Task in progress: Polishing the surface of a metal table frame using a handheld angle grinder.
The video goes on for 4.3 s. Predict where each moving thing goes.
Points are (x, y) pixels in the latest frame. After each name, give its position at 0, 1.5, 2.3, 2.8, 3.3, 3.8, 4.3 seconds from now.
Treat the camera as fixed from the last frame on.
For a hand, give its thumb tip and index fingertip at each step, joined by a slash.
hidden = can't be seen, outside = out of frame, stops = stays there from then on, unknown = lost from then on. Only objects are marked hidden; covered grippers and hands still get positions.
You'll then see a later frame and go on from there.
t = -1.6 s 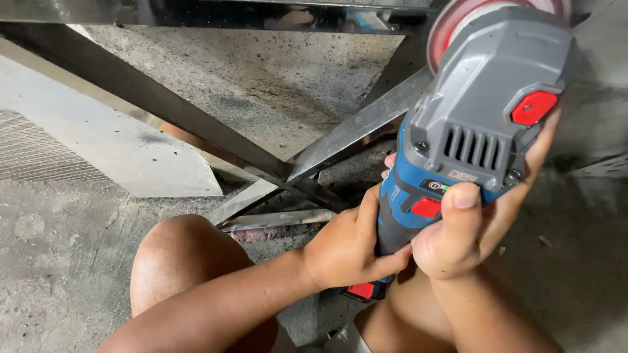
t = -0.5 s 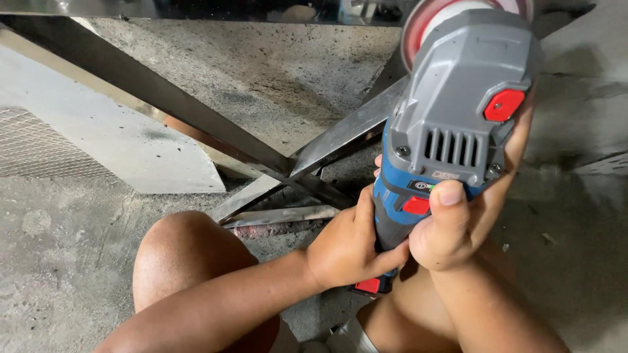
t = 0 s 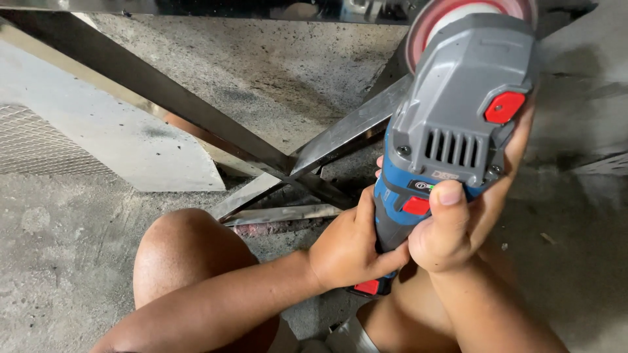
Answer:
blue and grey cordless angle grinder: (446, 157) (423, 156) (444, 153) (407, 153) (407, 153) (426, 149) (410, 151)
left hand: (403, 253)/(387, 189) (404, 251)/(395, 191) (405, 257)/(404, 195) (399, 247)/(389, 195) (399, 244)/(392, 195) (406, 249)/(399, 195) (401, 245)/(394, 196)
right hand: (451, 187)/(515, 79) (431, 195)/(498, 71) (439, 185)/(536, 95) (405, 185)/(487, 79) (408, 184)/(485, 80) (426, 181)/(508, 87) (409, 184)/(487, 81)

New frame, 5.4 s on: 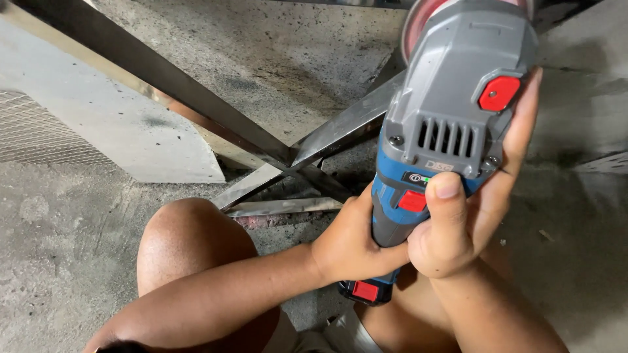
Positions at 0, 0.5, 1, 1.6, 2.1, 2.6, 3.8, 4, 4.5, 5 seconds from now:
blue and grey cordless angle grinder: (442, 147) (437, 149) (478, 158) (419, 149) (428, 149) (414, 144) (480, 152) (496, 152) (428, 161) (412, 164)
left hand: (416, 247)/(409, 188) (413, 245)/(408, 186) (406, 262)/(402, 196) (394, 243)/(401, 205) (395, 243)/(400, 198) (402, 242)/(405, 192) (404, 253)/(397, 190) (404, 258)/(399, 190) (412, 274)/(396, 194) (415, 272)/(404, 203)
right hand: (441, 180)/(526, 75) (435, 184)/(522, 70) (401, 182)/(582, 117) (360, 183)/(510, 87) (367, 181)/(515, 84) (366, 185)/(495, 63) (404, 176)/(578, 103) (417, 177)/(603, 103) (387, 201)/(512, 77) (379, 207)/(483, 74)

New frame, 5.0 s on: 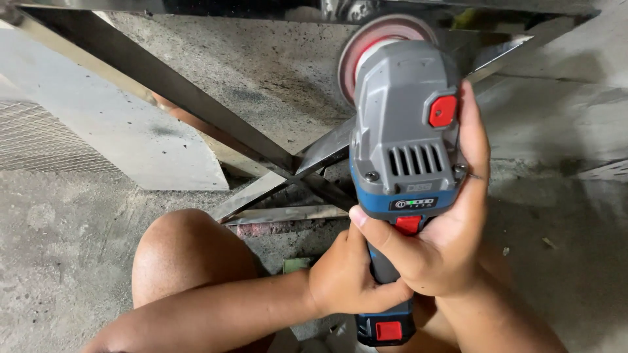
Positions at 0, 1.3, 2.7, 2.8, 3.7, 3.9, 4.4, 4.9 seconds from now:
blue and grey cordless angle grinder: (402, 175) (404, 177) (417, 158) (423, 158) (456, 153) (436, 155) (408, 155) (456, 154)
left hand: (409, 279)/(397, 211) (406, 276)/(402, 222) (389, 256)/(373, 188) (391, 255)/(372, 184) (403, 252)/(391, 186) (399, 250)/(387, 183) (388, 246)/(378, 201) (402, 248)/(387, 183)
right hand: (371, 216)/(463, 92) (365, 216)/(472, 94) (355, 190)/(496, 86) (359, 190)/(504, 87) (387, 171)/(548, 97) (376, 180)/(527, 92) (354, 188)/(487, 82) (387, 175)/(548, 99)

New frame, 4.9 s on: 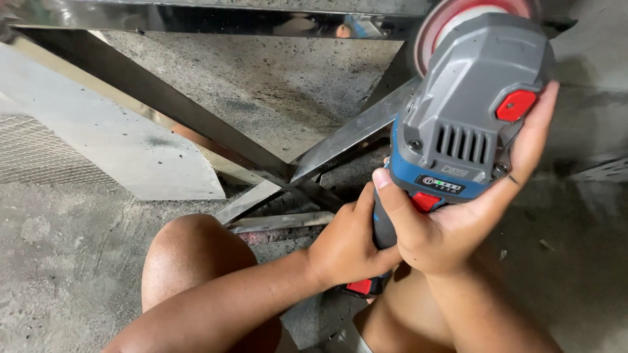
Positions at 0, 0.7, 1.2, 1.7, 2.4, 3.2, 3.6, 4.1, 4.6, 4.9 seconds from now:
blue and grey cordless angle grinder: (454, 152) (423, 150) (396, 152) (434, 152) (411, 152) (425, 151) (430, 149) (398, 153) (432, 151) (432, 153)
left hand: (403, 246)/(386, 182) (395, 242)/(387, 191) (389, 239)/(386, 199) (400, 244)/(391, 193) (393, 239)/(385, 199) (395, 239)/(381, 184) (395, 241)/(381, 181) (395, 243)/(388, 197) (395, 245)/(376, 183) (398, 249)/(376, 183)
right hand: (388, 174)/(542, 97) (372, 176)/(508, 107) (351, 180)/(474, 94) (381, 175)/(521, 106) (360, 182)/(491, 96) (370, 179)/(508, 100) (372, 173)/(507, 108) (358, 186)/(467, 84) (372, 178)/(516, 97) (374, 181)/(536, 109)

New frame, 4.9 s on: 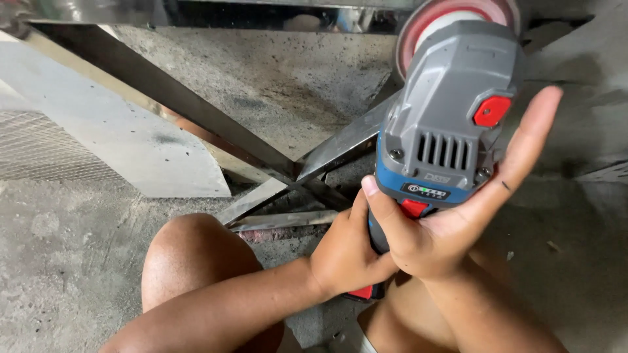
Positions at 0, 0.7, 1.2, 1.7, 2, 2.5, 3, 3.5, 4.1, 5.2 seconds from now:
blue and grey cordless angle grinder: (437, 155) (471, 175) (457, 196) (447, 229) (560, 247) (459, 309) (443, 274) (429, 258) (427, 246) (425, 242)
green polishing compound bar: hidden hidden hidden hidden hidden hidden hidden (339, 231) (369, 199) (374, 191)
left hand: (403, 250)/(381, 185) (411, 264)/(397, 211) (419, 307)/(405, 230) (427, 327)/(399, 255) outside/(443, 264) (337, 324)/(340, 301) (316, 297)/(313, 284) (342, 255)/(332, 214) (356, 222)/(368, 170) (368, 215)/(375, 168)
right hand: (378, 183)/(542, 112) (422, 192)/(549, 136) (429, 224)/(540, 138) (426, 244)/(510, 162) (534, 298)/(541, 192) (448, 341)/(426, 312) (433, 303)/(418, 274) (420, 280)/(406, 252) (418, 265)/(397, 230) (416, 262)/(400, 232)

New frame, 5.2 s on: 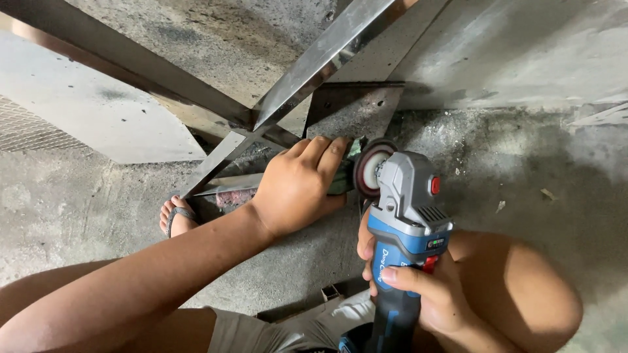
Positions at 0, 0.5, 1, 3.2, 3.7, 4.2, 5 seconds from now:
blue and grey cordless angle grinder: (404, 245) (409, 244) (403, 246) hidden (504, 76) (439, 102) (386, 94)
green polishing compound bar: (342, 169) (347, 169) (345, 167) (267, 246) hidden hidden hidden
left hand: (337, 197)/(343, 137) (339, 196)/(345, 137) (341, 193)/(346, 135) (319, 233)/(311, 230) (307, 259)/(331, 177) (366, 248)/(361, 152) (358, 222)/(369, 171)
right hand: (390, 275)/(372, 228) (393, 269)/(371, 211) (390, 272)/(372, 226) unknown

